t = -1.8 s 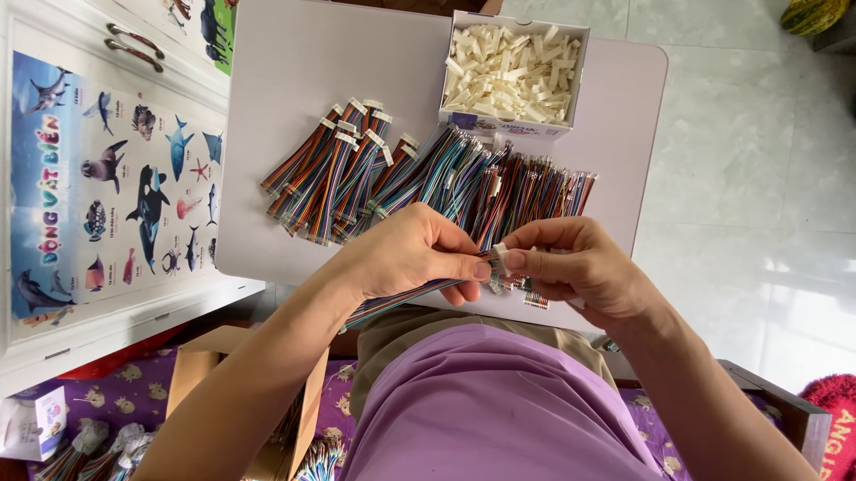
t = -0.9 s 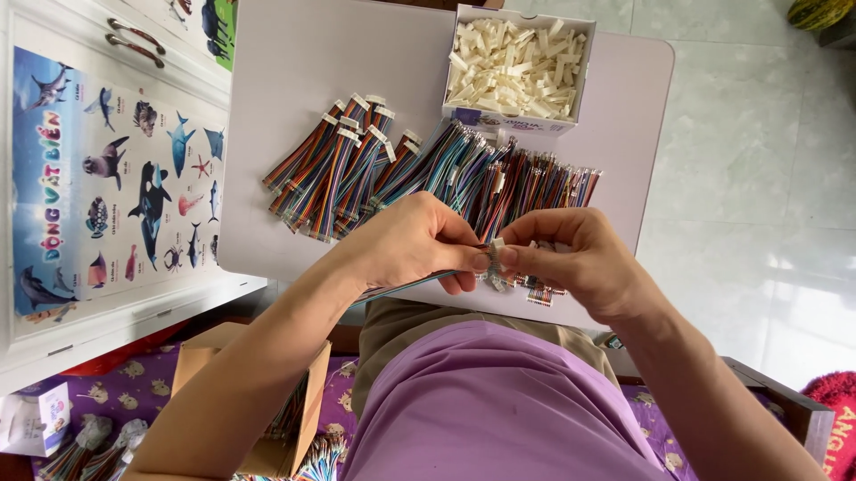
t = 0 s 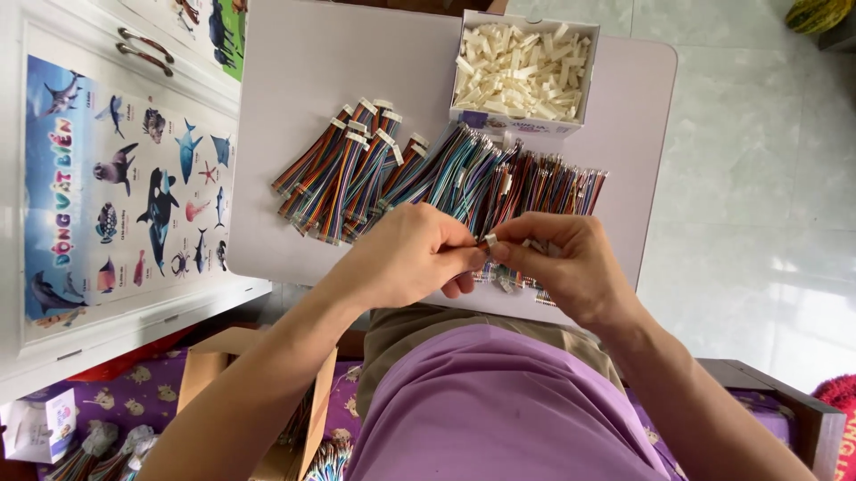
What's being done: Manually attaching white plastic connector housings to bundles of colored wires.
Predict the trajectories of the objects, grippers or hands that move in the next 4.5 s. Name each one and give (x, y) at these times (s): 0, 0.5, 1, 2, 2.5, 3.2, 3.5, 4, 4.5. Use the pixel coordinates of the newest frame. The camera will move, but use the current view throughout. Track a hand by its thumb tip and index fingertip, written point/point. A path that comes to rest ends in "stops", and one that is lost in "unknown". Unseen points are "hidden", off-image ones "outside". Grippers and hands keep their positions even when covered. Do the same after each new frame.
rainbow wire ribbon: (476, 246) (458, 241) (453, 243) hidden hidden hidden hidden hidden hidden
rainbow wire ribbon: hidden hidden hidden (467, 195) (477, 199) (463, 264) (466, 267) (464, 266) (460, 272)
left hand: (485, 250)/(475, 271) (481, 245)/(465, 249) (473, 245)/(467, 259) (435, 227)/(425, 228) (458, 244)/(494, 258) (490, 213)/(504, 213) (506, 227)/(518, 226) stops
right hand: (497, 249)/(493, 245) (512, 230)/(502, 232) (495, 235)/(487, 237) (470, 230)/(449, 253) (486, 264)/(493, 286) (530, 202)/(499, 231) (522, 184)/(503, 209) (524, 190)/(494, 209) (520, 191)/(495, 211)

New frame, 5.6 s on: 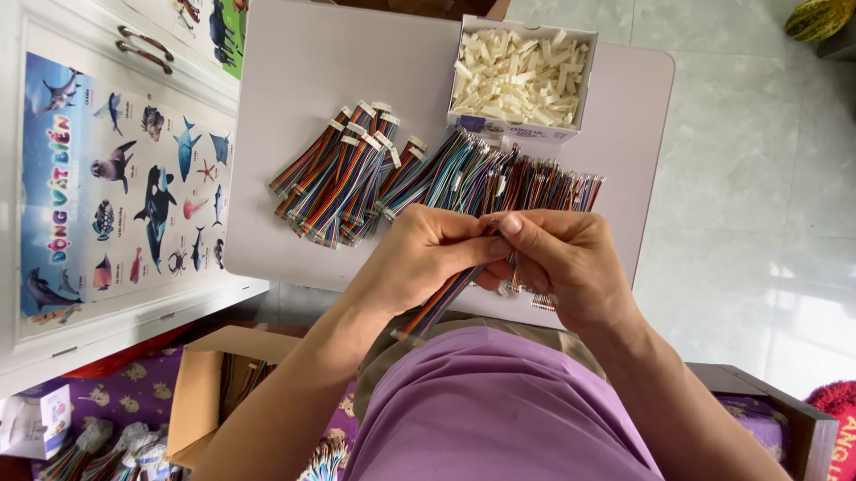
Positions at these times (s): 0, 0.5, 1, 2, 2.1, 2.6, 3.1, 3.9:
rainbow wire ribbon: (452, 286) (448, 270) (438, 276) (430, 294) (430, 294) (424, 290) (425, 293) (391, 309)
white connector housing: hidden hidden (524, 234) (504, 267) (507, 266) (500, 262) (496, 261) (487, 257)
handful of white connector housings: hidden (547, 258) (551, 262) (566, 286) (567, 286) (575, 307) (551, 258) (540, 258)
left hand: (500, 242)/(509, 252) (488, 234)/(497, 241) (475, 234)/(489, 238) (486, 275)/(486, 292) (489, 274)/(486, 293) (482, 273)/(479, 285) (488, 278)/(480, 289) (488, 270)/(482, 282)
right hand: (515, 217)/(488, 229) (547, 205)/(487, 210) (547, 222)/(487, 201) (525, 267)/(506, 254) (528, 264)/(507, 253) (517, 262)/(499, 248) (508, 261)/(500, 253) (491, 263)/(489, 256)

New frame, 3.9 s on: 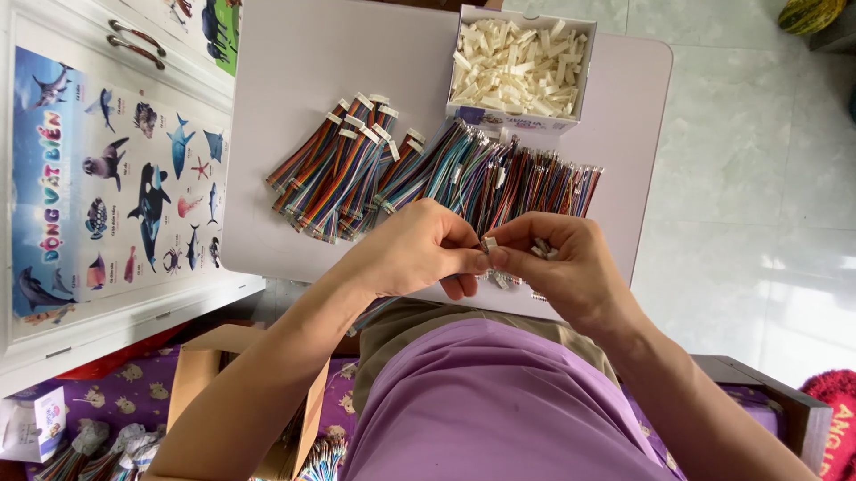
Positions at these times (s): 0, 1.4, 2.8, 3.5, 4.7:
rainbow wire ribbon: (395, 299) (370, 172) (336, 176) stops
rainbow wire ribbon: hidden hidden (455, 187) (462, 262) (464, 275)
white connector housing: (490, 247) (398, 159) (387, 161) stops
left hand: (490, 262)/(484, 274) (393, 168)/(388, 178) (470, 229)/(487, 227) (490, 218)/(503, 211) (501, 234)/(512, 240)
right hand: (493, 254)/(491, 247) (517, 199)/(506, 206) (484, 261)/(492, 280) (539, 203)/(500, 204) (522, 194)/(486, 215)

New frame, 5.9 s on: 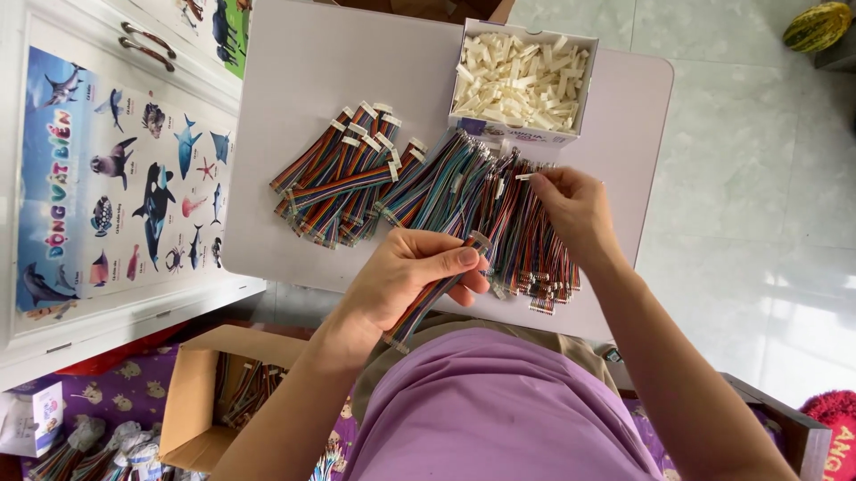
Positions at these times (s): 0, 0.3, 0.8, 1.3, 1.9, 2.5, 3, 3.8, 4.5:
rainbow wire ribbon: (433, 294) (438, 292) (441, 296) (423, 303) (424, 297) (426, 298) (433, 291) (462, 277) (451, 251)
white connector housing: hidden hidden (491, 240) (507, 266) (506, 260) (500, 245) (502, 258) (499, 245) (492, 242)
handful of white connector housings: (523, 243) (524, 240) (526, 236) hidden hidden (552, 246) (547, 251) (545, 243) (536, 242)
left hand: (471, 253)/(481, 266) (476, 254)/(485, 265) (492, 260)/(502, 267) (489, 279)/(489, 295) (490, 271)/(487, 291) (493, 259)/(493, 271) (484, 267)/(483, 280) (480, 258)/(486, 271) (478, 256)/(467, 269)
right hand: (536, 177)/(530, 180) (515, 181)/(520, 171) (508, 244)/(483, 218) (525, 263)/(507, 252) (525, 258)/(505, 246) (507, 248)/(504, 236) (513, 259)/(502, 253) (508, 247)/(502, 245) (501, 244)/(496, 242)

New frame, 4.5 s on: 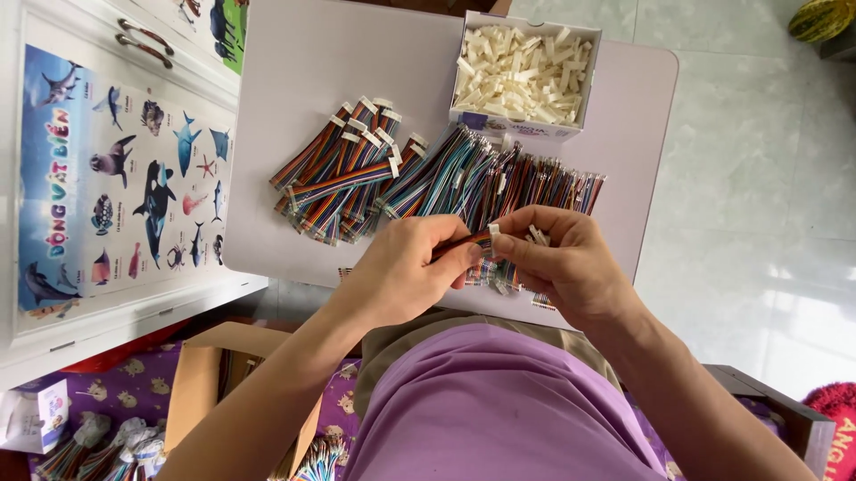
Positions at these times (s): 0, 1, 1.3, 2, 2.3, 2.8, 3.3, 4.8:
rainbow wire ribbon: (452, 246) (294, 136) stops
rainbow wire ribbon: hidden hidden hidden (518, 220) (497, 205) (475, 205) (470, 264) (465, 300)
white connector housing: (494, 237) (325, 95) stops
left hand: (479, 251)/(468, 264) (440, 238)/(412, 247) (445, 235)/(429, 238) (446, 208)/(457, 214) (500, 264)/(521, 252) (479, 220)/(497, 213) (489, 216)/(506, 210) (500, 233)/(519, 246)
right hand: (503, 239)/(498, 237) (514, 217)/(496, 227) (476, 245)/(463, 255) (536, 301)/(515, 316) (508, 266)/(504, 284) (485, 279)/(475, 289) (529, 239)/(506, 253) (516, 204)/(497, 218)

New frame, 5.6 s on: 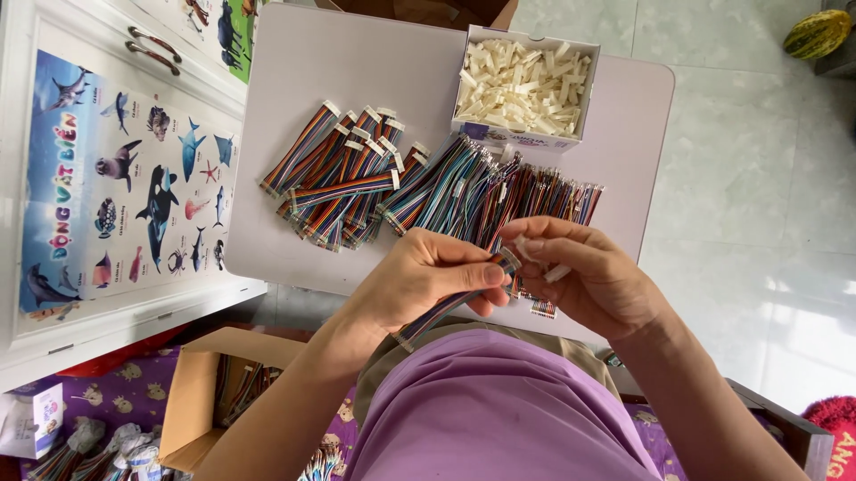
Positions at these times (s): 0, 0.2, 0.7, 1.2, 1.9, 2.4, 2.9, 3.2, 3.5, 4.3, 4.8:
rainbow wire ribbon: (448, 302) (445, 302) (507, 299) (422, 303) (423, 301) (420, 300) (413, 304) (474, 265) (463, 258) (383, 274) (327, 176)
white connector housing: (524, 247) (509, 278) (507, 273) (505, 268) (503, 264) (505, 268) (489, 268) (493, 259) (494, 254) (501, 245) (403, 159)
handful of white connector housings: (555, 273) (560, 259) hidden hidden hidden hidden (535, 264) (542, 258) hidden hidden hidden
left hand: (491, 267)/(502, 272) (489, 270)/(502, 273) (509, 314)/(509, 323) (482, 281)/(480, 298) (489, 280)/(487, 292) (487, 281)/(486, 291) (480, 286)/(474, 295) (477, 275)/(476, 293) (483, 269)/(475, 289) (488, 270)/(481, 256) (424, 183)/(412, 177)
right hand: (533, 242)/(509, 232) (525, 264)/(508, 254) (503, 266)/(476, 270) (525, 267)/(505, 253) (522, 261)/(505, 248) (524, 262)/(511, 252) (490, 273)/(488, 268) (497, 266)/(494, 258) (500, 259)/(494, 255) (512, 247)/(504, 242) (565, 201)/(550, 209)

